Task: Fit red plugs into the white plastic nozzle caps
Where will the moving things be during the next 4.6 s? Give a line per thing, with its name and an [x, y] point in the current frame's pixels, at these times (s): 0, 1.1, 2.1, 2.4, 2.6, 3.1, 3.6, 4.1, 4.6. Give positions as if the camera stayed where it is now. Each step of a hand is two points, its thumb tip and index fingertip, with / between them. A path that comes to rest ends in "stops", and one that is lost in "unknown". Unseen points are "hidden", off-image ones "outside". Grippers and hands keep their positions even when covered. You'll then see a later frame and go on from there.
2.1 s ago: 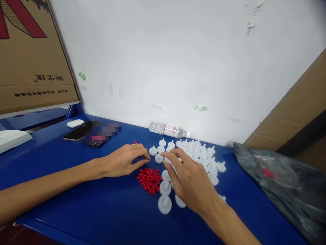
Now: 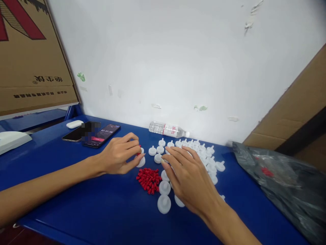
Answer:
white plastic nozzle cap: hidden hidden hidden hidden hidden [171, 164] [161, 165] [161, 168] [156, 168]
small red plug: hidden hidden hidden hidden hidden hidden [148, 157] [148, 161] [149, 166]
left hand: [142, 155]/[139, 158] [146, 170]/[146, 172] [143, 170]/[150, 173] [142, 167]/[147, 170] [143, 165]/[146, 168] [144, 165]/[146, 166] [146, 160]/[153, 157] [146, 164]/[155, 164] [148, 168]/[149, 171]
right hand: [165, 164]/[160, 157] [166, 165]/[165, 158] [165, 166]/[164, 154] [167, 164]/[166, 152] [168, 164]/[166, 152] [165, 166]/[168, 159] [166, 169]/[154, 157] [168, 170]/[153, 163] [166, 173]/[150, 172]

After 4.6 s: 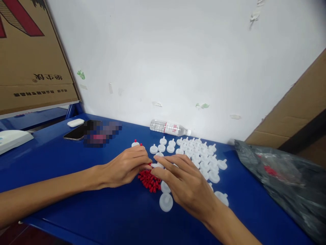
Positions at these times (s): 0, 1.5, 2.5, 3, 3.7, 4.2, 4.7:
white plastic nozzle cap: [158, 167] [146, 160] [143, 159] hidden hidden hidden hidden
small red plug: [150, 165] [143, 153] [142, 154] hidden hidden hidden hidden
white plastic nozzle cap: [154, 150] [154, 150] [154, 150] [154, 150] [154, 150] [150, 154] [147, 158]
left hand: [149, 166]/[150, 169] [146, 154]/[145, 157] [146, 156]/[144, 157] [133, 156]/[159, 147] [134, 157]/[159, 154] [142, 155]/[156, 156] [139, 153]/[153, 158]
right hand: [168, 172]/[151, 170] [165, 165]/[160, 159] [165, 165]/[158, 163] [164, 165]/[158, 163] [166, 164]/[165, 158] [167, 164]/[167, 162] [168, 162]/[165, 159]

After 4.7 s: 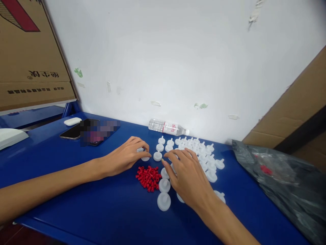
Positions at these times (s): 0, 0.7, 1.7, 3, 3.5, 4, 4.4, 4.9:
white plastic nozzle cap: [145, 157] [145, 157] [146, 155] [143, 152] stops
left hand: [137, 152]/[151, 157] [142, 156]/[151, 158] [147, 157]/[155, 153] [146, 157]/[156, 147] [146, 157]/[155, 151] stops
right hand: [166, 161]/[163, 158] [176, 161]/[163, 156] [173, 159]/[171, 164] [172, 157]/[169, 159] [157, 175]/[157, 179] [162, 178]/[159, 182] [160, 179]/[160, 183] [159, 180]/[160, 183]

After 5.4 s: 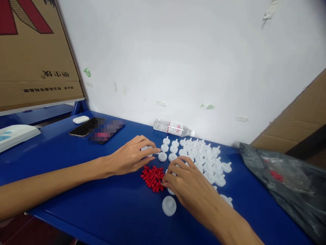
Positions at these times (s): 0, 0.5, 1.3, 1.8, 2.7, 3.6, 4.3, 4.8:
white plastic nozzle cap: [147, 151] [147, 152] [149, 154] [152, 157] [155, 168] [139, 128] [131, 125] [133, 137]
small red plug: hidden [164, 188] [165, 182] [165, 162] hidden [140, 134] hidden hidden
left hand: [152, 158]/[161, 152] [152, 158]/[161, 153] [152, 160]/[162, 151] [154, 164]/[163, 147] [152, 180]/[167, 162] [140, 136]/[148, 131] [136, 126]/[138, 126] [135, 132]/[135, 133]
right hand: [166, 180]/[166, 184] [166, 186]/[164, 190] [171, 178]/[166, 184] [173, 163]/[166, 161] [165, 179]/[154, 172] [185, 164]/[172, 157] [176, 143]/[176, 145] [171, 151]/[178, 164]

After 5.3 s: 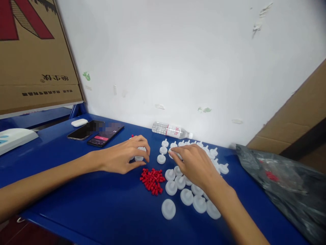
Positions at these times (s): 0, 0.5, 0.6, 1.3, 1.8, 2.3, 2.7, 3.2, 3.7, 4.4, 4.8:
white plastic nozzle cap: [172, 157] [173, 159] [173, 159] [175, 162] [173, 154] [160, 158] [157, 158] [151, 160] [141, 135] [127, 145] [127, 145]
small red plug: hidden hidden hidden hidden hidden [150, 154] [149, 153] [143, 142] [137, 131] [130, 137] [126, 140]
white plastic nozzle cap: [161, 159] [161, 159] [161, 159] [161, 159] [161, 159] hidden hidden hidden hidden hidden [163, 151]
left hand: [145, 163]/[149, 165] [146, 170]/[150, 173] [147, 170]/[150, 172] [146, 166]/[148, 167] [147, 155]/[154, 154] [149, 157]/[152, 156] [149, 156]/[152, 154] [149, 152]/[146, 162] [141, 130]/[140, 134] [131, 139]/[127, 142] [146, 167]/[149, 170]
right hand: [172, 151]/[176, 160] [171, 156]/[172, 161] [171, 157]/[171, 162] [175, 162]/[171, 158] [173, 157]/[169, 151] [159, 162]/[154, 149] [155, 162]/[150, 150] [157, 160]/[144, 154] [154, 155]/[152, 144] [156, 161]/[155, 163] [163, 155]/[160, 148]

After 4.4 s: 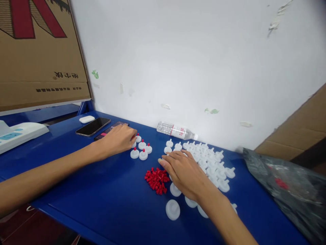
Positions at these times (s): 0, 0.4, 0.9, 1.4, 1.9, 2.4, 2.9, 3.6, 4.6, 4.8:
white plastic nozzle cap: hidden [168, 151] [171, 152] [168, 152] [164, 156] [161, 157] [159, 159] [156, 157] [152, 156] [152, 156]
small red plug: hidden hidden [153, 168] [156, 150] [158, 153] hidden hidden [156, 153] [153, 151] [153, 151]
left hand: [136, 137]/[133, 140] [152, 166]/[155, 169] [152, 167]/[155, 172] [153, 153]/[160, 152] [156, 155]/[161, 154] [154, 153]/[158, 158] [153, 154]/[152, 160] [155, 155]/[155, 156] [156, 169]/[160, 171] [155, 164]/[157, 165]
right hand: [162, 161]/[160, 163] [169, 155]/[165, 148] [167, 154]/[168, 147] [171, 156]/[162, 141] [163, 160]/[158, 139] [166, 161]/[152, 145] [166, 161]/[151, 150] [180, 148]/[181, 153] [171, 154]/[172, 156] [171, 157]/[170, 153]

